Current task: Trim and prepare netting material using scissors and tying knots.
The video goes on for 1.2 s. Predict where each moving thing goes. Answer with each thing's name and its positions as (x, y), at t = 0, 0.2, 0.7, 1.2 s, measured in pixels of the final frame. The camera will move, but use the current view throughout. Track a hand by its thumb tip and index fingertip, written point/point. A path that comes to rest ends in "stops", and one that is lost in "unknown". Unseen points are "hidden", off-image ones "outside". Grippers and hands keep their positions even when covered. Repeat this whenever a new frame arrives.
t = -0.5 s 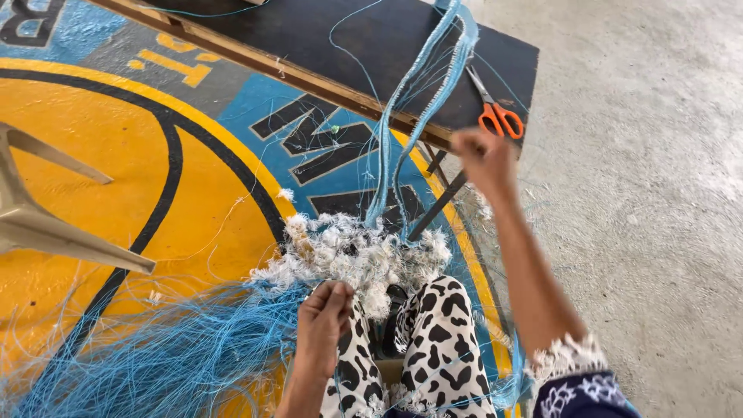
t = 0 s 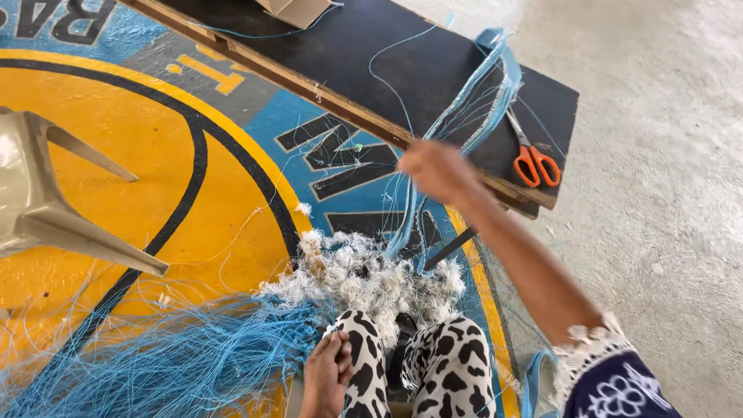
thin blue netting thread: (377, 250) (354, 252) (356, 182) (346, 185)
left hand: (334, 337)/(344, 339) (331, 329)/(342, 329) (326, 218)/(338, 216) (264, 149)/(281, 149)
right hand: (405, 168)/(401, 173) (378, 193)/(381, 194) (364, 172)/(371, 173) (377, 199)/(381, 198)

